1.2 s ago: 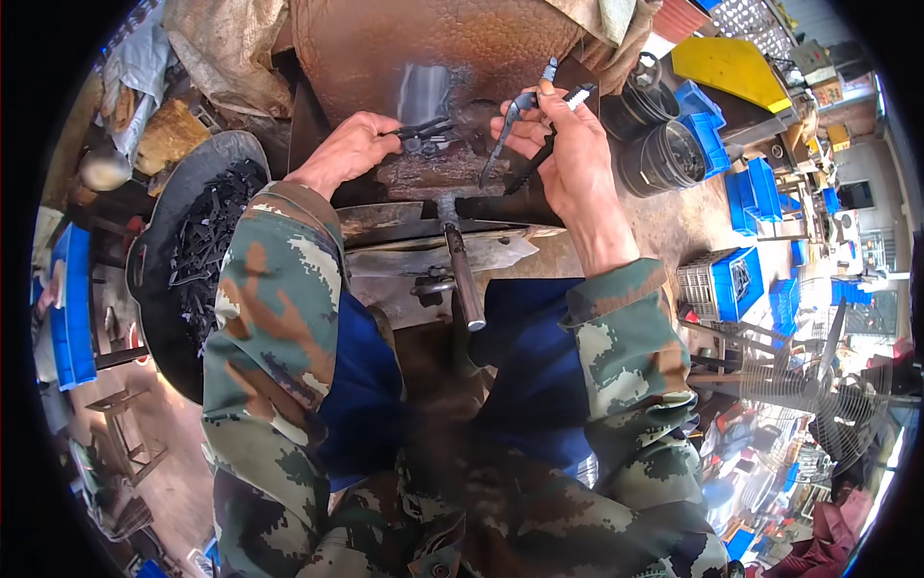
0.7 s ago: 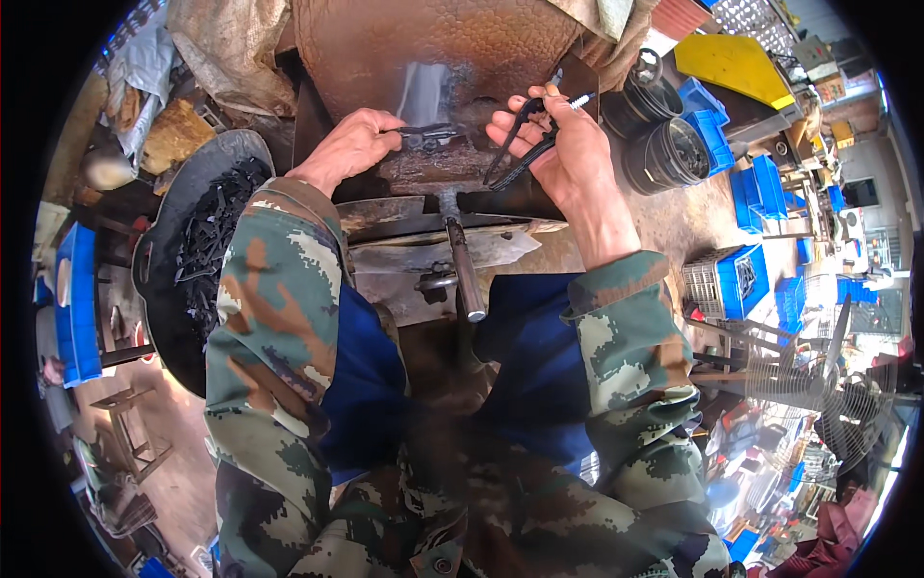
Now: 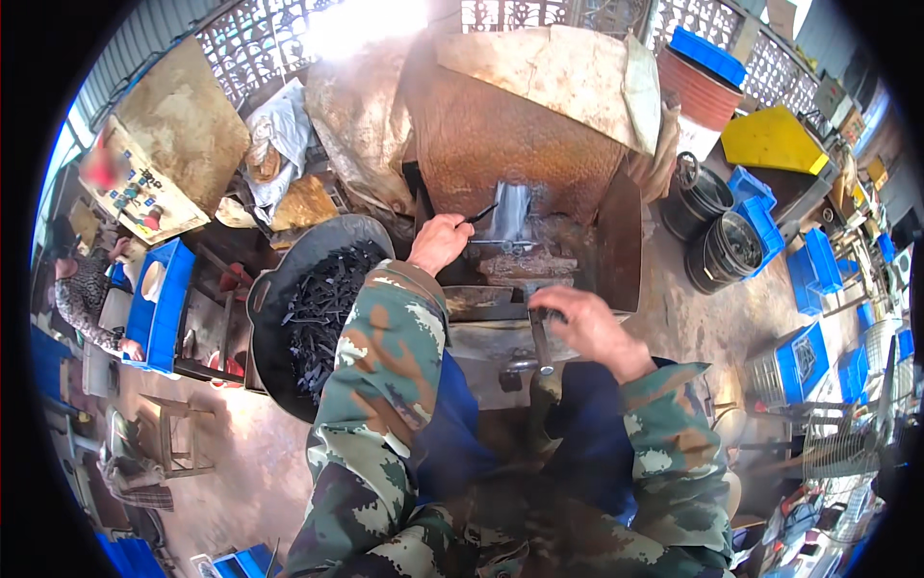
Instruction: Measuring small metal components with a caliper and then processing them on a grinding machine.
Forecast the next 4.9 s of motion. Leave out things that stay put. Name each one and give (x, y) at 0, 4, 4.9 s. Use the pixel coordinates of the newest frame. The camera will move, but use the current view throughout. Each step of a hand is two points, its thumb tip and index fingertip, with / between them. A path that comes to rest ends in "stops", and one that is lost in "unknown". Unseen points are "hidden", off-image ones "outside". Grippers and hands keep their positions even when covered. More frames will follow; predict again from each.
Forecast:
rusty clamping jig with steel lever handle: (531, 285) (525, 218) (524, 206)
bunch of dark metal blades: (549, 314) hidden (556, 166)
dark metal shear blade: (478, 215) hidden (463, 158)
right hand: (554, 320)/(538, 303) (528, 143)/(533, 150) (525, 145)/(528, 149)

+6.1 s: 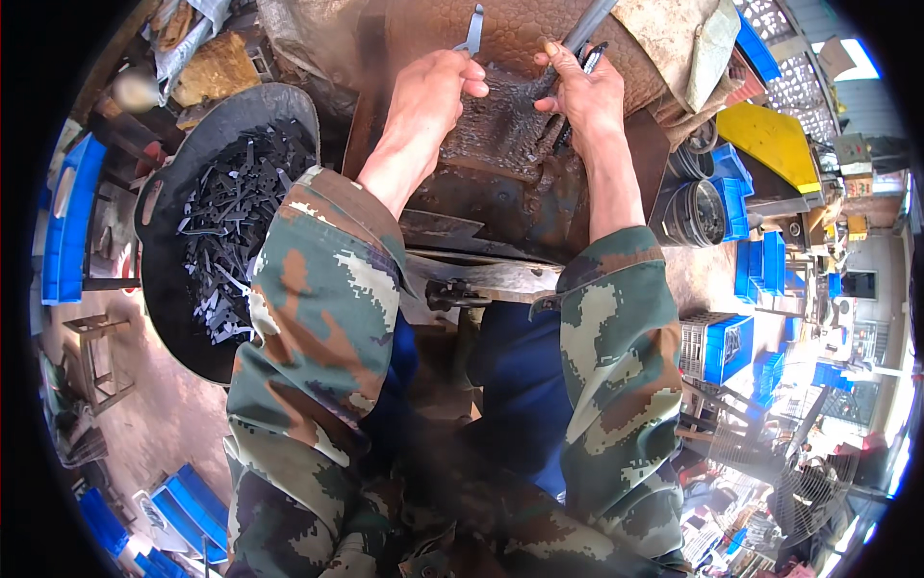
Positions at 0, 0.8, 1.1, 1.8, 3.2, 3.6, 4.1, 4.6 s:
rusty clamping jig with steel lever handle: (517, 118) (521, 117) (519, 116) (513, 114) (501, 225) stops
bunch of dark metal blades: (586, 69) (590, 70) (587, 67) (581, 66) (590, 188) (591, 166) (598, 170) (612, 214)
dark metal shear blade: hidden hidden hidden hidden (487, 151) (500, 148) (547, 164) (591, 182)
dark metal shear blade: (472, 36) (477, 34) (480, 35) (479, 38) (473, 137) (530, 108) (478, 107) (488, 148)
left hand: (458, 54)/(482, 73) (463, 48)/(483, 72) (469, 51)/(486, 72) (471, 58)/(479, 75) (466, 149)/(465, 137) (529, 127)/(530, 144) (463, 115)/(469, 122) (458, 156)/(472, 149)
right hand: (550, 47)/(549, 52) (552, 45)/(552, 53) (549, 44)/(548, 51) (545, 45)/(546, 50) (562, 179)/(556, 177) (576, 136)/(565, 132) (575, 145)/(567, 144) (637, 156)/(614, 159)

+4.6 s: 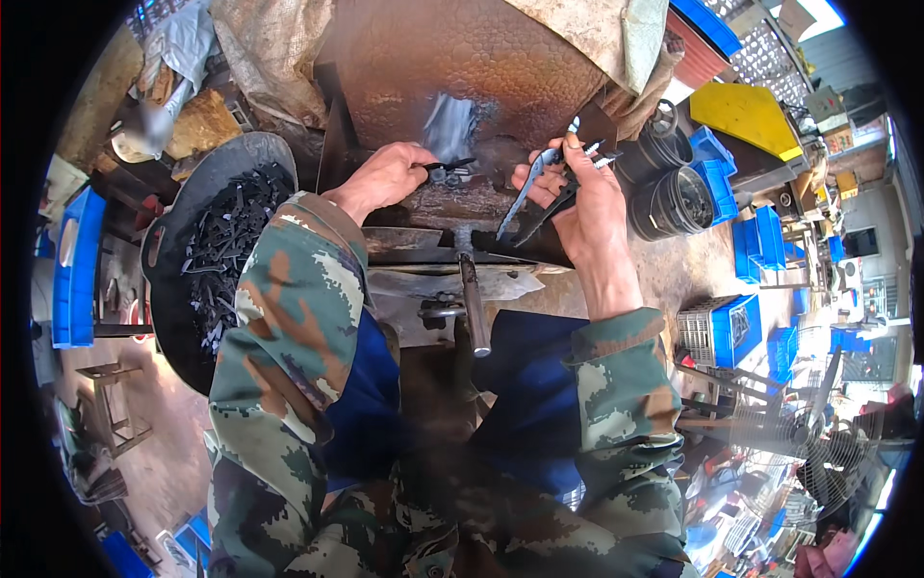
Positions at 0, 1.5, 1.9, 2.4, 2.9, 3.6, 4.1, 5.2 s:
rusty clamping jig with steel lever handle: (462, 231) (472, 192) (498, 138) (513, 135) (477, 122) (476, 127) (477, 129) (469, 129)
bunch of dark metal blades: (560, 199) (515, 245) (555, 86) (548, 60) (536, 56) (537, 57) (539, 59) (524, 55)
dark metal shear blade: (448, 165) (419, 136) (404, 120) (383, 98) (405, 92) stops
dark metal shear blade: hidden hidden hidden hidden hidden (201, 283) (244, 318) (326, 128)
left hand: (420, 176)/(434, 168) (391, 113)/(387, 115) (434, 94)/(435, 101) (444, 90)/(444, 92) (213, 226)/(215, 220) (198, 294)/(204, 282) (247, 330)/(247, 304) (308, 164)/(322, 153)
right hand: (573, 140)/(552, 148) (475, 246)/(474, 216) (511, 79)/(519, 82) (509, 51)/(511, 49) (498, 47)/(503, 48) (499, 48)/(503, 50) (500, 49)/(505, 48) (486, 50)/(491, 53)

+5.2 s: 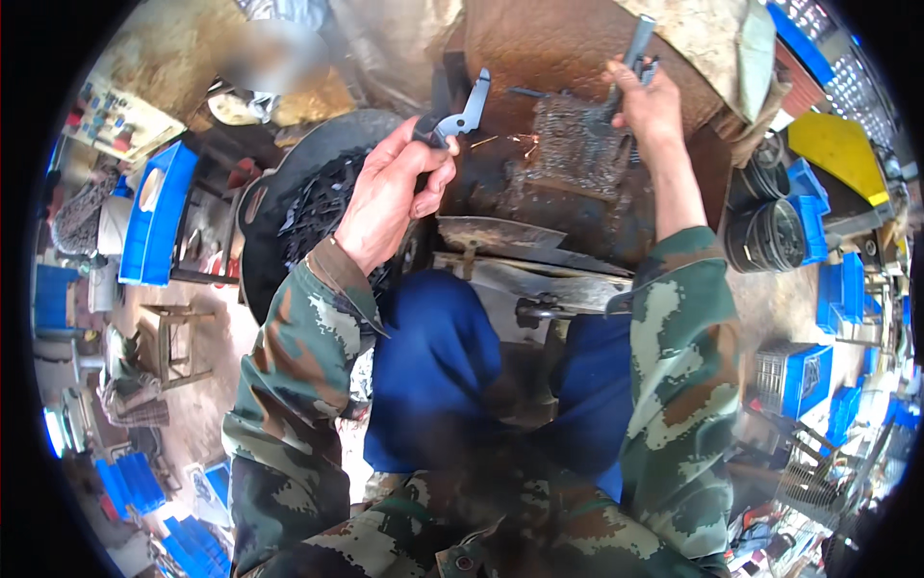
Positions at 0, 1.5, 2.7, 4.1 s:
rusty clamping jig with steel lever handle: (588, 137) (574, 133) (573, 131) (598, 202)
bunch of dark metal blades: (645, 72) (668, 71) (667, 71) (626, 258)
dark metal shear blade: (459, 118) (635, 91) (631, 90) (570, 87)
dark metal shear blade: (465, 114) (631, 89) (629, 88) (576, 89)
left hand: (439, 151)/(453, 143) (620, 110)/(617, 116) (614, 112)/(610, 109) (570, 111)/(555, 121)
right hand: (610, 62)/(613, 65) (635, 66)/(636, 65) (632, 66)/(634, 63) (592, 275)/(596, 247)

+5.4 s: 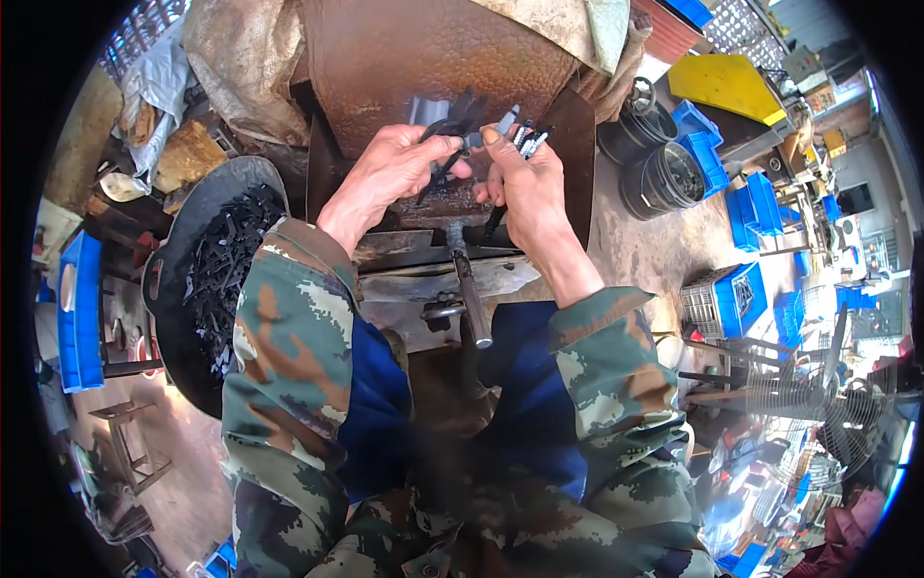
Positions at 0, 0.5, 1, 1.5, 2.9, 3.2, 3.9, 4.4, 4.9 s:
rusty clamping jig with steel lever handle: (453, 228) (453, 228) (453, 228) (453, 228) (469, 127) (458, 141) (473, 138) (475, 140) (482, 138)
bunch of dark metal blades: (520, 156) (528, 190) (527, 192) (523, 215) (521, 60) (500, 50) (512, 47) stops
dark metal shear blade: (491, 136) (486, 158) (505, 173) hidden hidden hidden hidden hidden hidden
dark metal shear blade: (450, 127) (430, 160) (432, 170) (430, 168) hidden (385, 99) (398, 95) stops
dark metal shear blade: (453, 116) (420, 149) (418, 165) (405, 133) (419, 75) (419, 77) (436, 79) stops
left hand: (454, 143)/(456, 158) (407, 166)/(408, 168) (412, 173)/(411, 162) (388, 151)/(384, 145) (409, 100)/(405, 101) (412, 103)/(412, 101) (425, 106)/(422, 106) (424, 107)/(422, 113) (431, 104)/(429, 109)
right hand: (489, 131)/(482, 138) (520, 131)/(506, 143) (546, 134)/(525, 143) (481, 212)/(482, 210) (476, 54)/(485, 56) (463, 49)/(463, 55) (473, 49)/(471, 49) stops

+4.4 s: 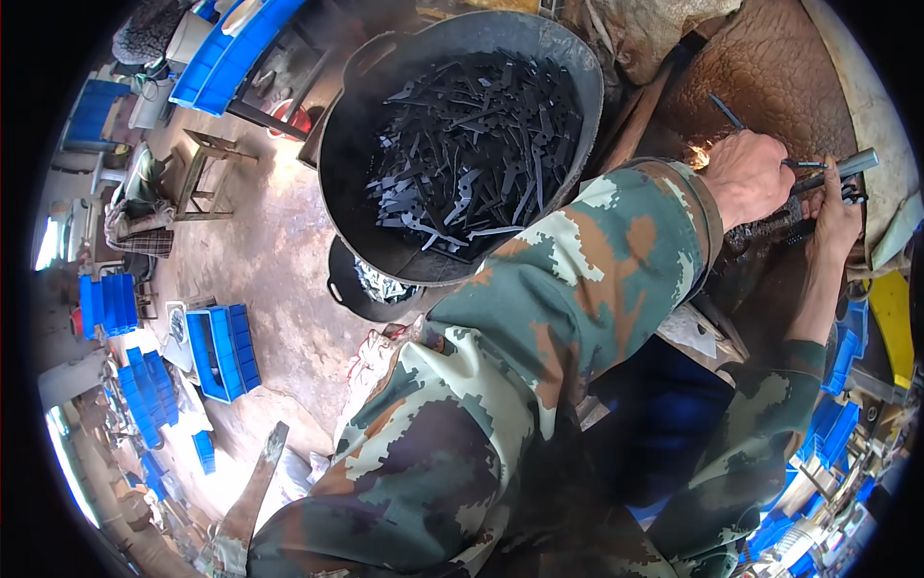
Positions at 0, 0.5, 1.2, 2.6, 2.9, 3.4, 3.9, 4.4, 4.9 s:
dark metal shear blade: (801, 163) (807, 168) (797, 167) (791, 172) (795, 181) stops
left hand: (781, 175)/(770, 171) (789, 180)/(778, 175) (788, 183)/(772, 162) (784, 190)/(768, 163) stops

